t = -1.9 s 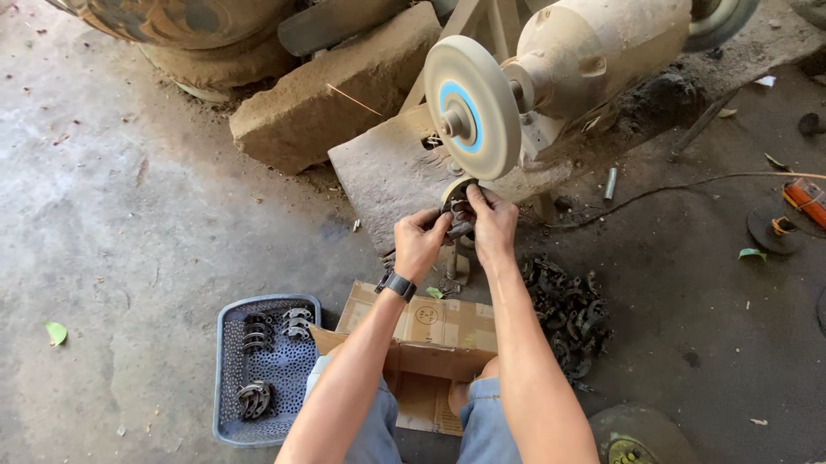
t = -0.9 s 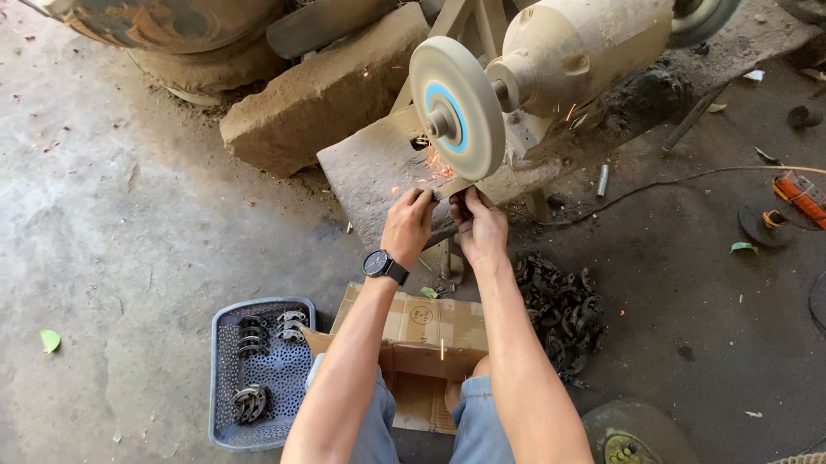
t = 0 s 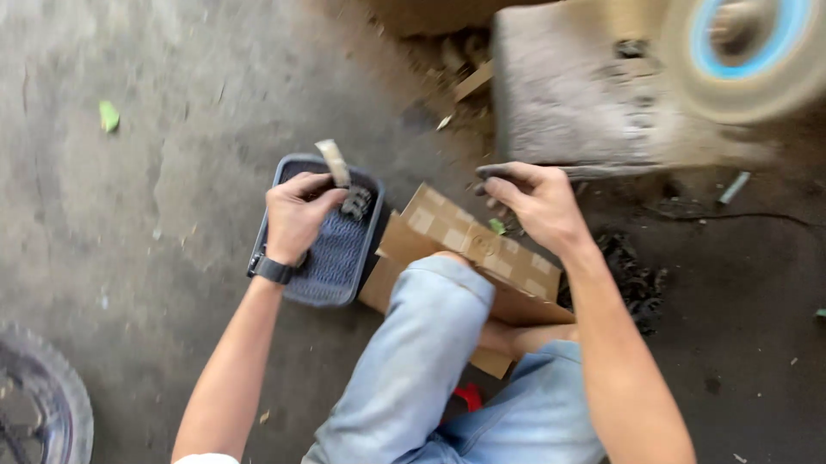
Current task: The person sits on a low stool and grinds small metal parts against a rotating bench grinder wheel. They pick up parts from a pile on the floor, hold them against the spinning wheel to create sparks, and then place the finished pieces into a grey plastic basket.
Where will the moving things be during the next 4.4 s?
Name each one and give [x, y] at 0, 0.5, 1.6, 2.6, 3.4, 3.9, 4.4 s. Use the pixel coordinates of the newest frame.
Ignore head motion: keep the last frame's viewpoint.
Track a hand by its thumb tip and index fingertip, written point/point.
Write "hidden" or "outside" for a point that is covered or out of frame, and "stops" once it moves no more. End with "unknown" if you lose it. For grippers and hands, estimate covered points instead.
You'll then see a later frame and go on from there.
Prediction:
curved metal brake shoe: [334, 164] [324, 269] [300, 253] hidden hidden hidden hidden
curved brake shoe with shiny side: hidden hidden hidden hidden [602, 323] [648, 326] [632, 321]
left hand: [342, 192]/[340, 177] [319, 271]/[314, 267] [311, 246]/[298, 244] [651, 327]/[667, 308] [639, 299]/[649, 283] [663, 307]/[668, 289] [679, 316]/[678, 291]
right hand: [490, 183]/[481, 172] [478, 190]/[469, 176] [496, 171]/[490, 162] [606, 357]/[596, 354] [604, 329]/[599, 336] [650, 346]/[643, 341] [636, 329]/[632, 329]

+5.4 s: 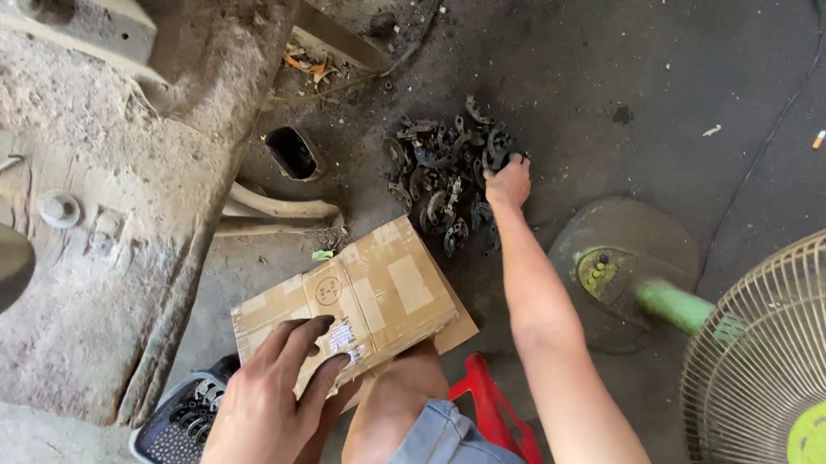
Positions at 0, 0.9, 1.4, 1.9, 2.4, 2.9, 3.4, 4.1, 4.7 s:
dark curved metal brake shoe: [496, 150] [506, 144] [390, 254] outside outside outside outside outside outside
left hand: [337, 358]/[325, 312] [345, 339]/[330, 300] [331, 326]/[315, 281] [173, 297]/[160, 278] [117, 275]/[105, 261] [99, 271]/[98, 263] [85, 273]/[74, 262] [94, 265]/[87, 250] [104, 270]/[100, 260]
right hand: [485, 168]/[513, 153] [497, 165]/[508, 163] [457, 188]/[452, 194] [239, 221]/[229, 211] [218, 191]/[213, 179] [203, 197]/[198, 189] [198, 193]/[192, 187] [194, 196]/[185, 188] [184, 210]/[179, 203]

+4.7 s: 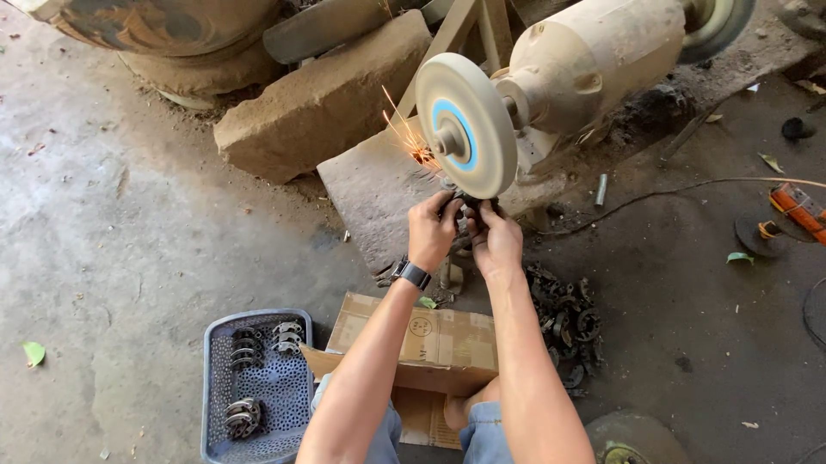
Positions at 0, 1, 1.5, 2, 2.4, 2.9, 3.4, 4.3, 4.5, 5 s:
dark curved metal brake shoe: [467, 198] [470, 199] [459, 201] [462, 194] [465, 192] [449, 192] [475, 199] [464, 195] stops
left hand: [457, 201]/[455, 195] [460, 208]/[455, 198] [451, 204]/[448, 195] [451, 207]/[449, 196] [454, 205]/[451, 193] [431, 207]/[431, 196] [468, 203]/[464, 195] [455, 214]/[452, 204] [442, 222]/[440, 215] [450, 216]/[448, 210]
right hand: [487, 200]/[481, 196] [491, 198]/[488, 191] [481, 195]/[476, 190] [481, 197]/[476, 191] [485, 196]/[480, 190] [465, 198]/[458, 191] [498, 197]/[491, 192] [482, 193]/[477, 188] [468, 200]/[464, 192] [471, 193]/[466, 185]

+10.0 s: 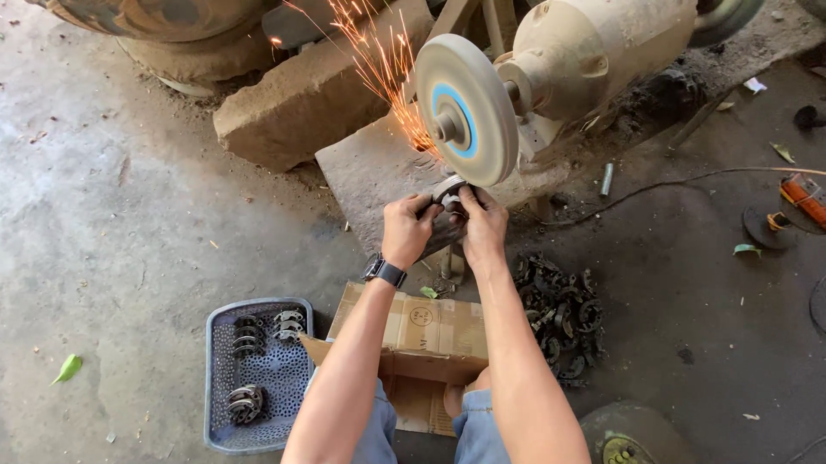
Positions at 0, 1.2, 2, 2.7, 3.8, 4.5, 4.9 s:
dark curved metal brake shoe: [448, 187] [446, 184] [449, 181] [451, 186] [460, 187] [463, 188] [480, 192]
left hand: [438, 208]/[433, 202] [429, 205]/[429, 192] [436, 203]/[432, 193] [442, 204]/[439, 193] [445, 204]/[438, 193] [457, 206]/[452, 199] [474, 205]/[470, 198]
right hand: [463, 188]/[458, 182] [459, 189]/[454, 184] [462, 184]/[456, 180] [470, 186]/[464, 182] [476, 192]/[470, 187] [485, 185]/[479, 181] [506, 181]/[501, 177]

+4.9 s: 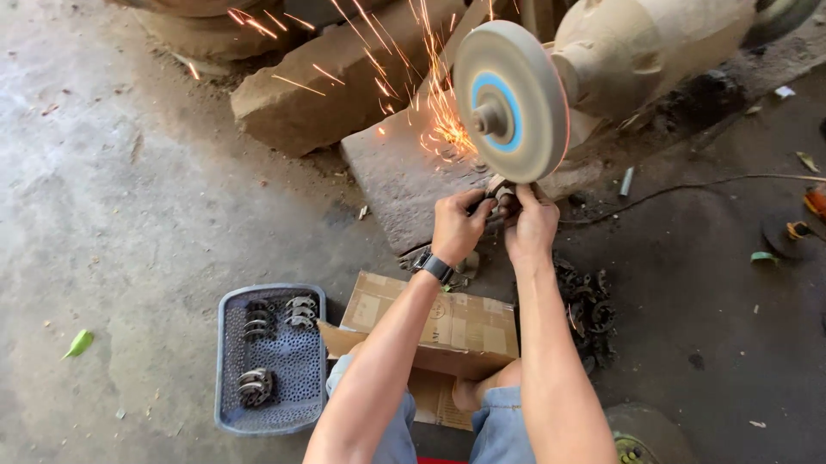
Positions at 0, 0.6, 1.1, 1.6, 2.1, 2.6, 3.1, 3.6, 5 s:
dark curved metal brake shoe: [497, 187] [490, 186] [512, 189] [485, 182] [503, 183] [494, 177] [472, 172] [471, 177] [462, 181]
left hand: [491, 201]/[487, 192] [485, 199]/[479, 189] [504, 193]/[499, 186] [470, 202]/[466, 191] [498, 196]/[490, 182] [486, 186]/[484, 177] [456, 188]/[453, 183] [460, 193]/[455, 183] [454, 196]/[450, 185]
right hand: [524, 177]/[518, 173] [512, 183]/[504, 180] [534, 178]/[526, 172] [502, 183]/[496, 181] [528, 177]/[525, 170] [518, 182]/[511, 175] [488, 179]/[480, 176] stops

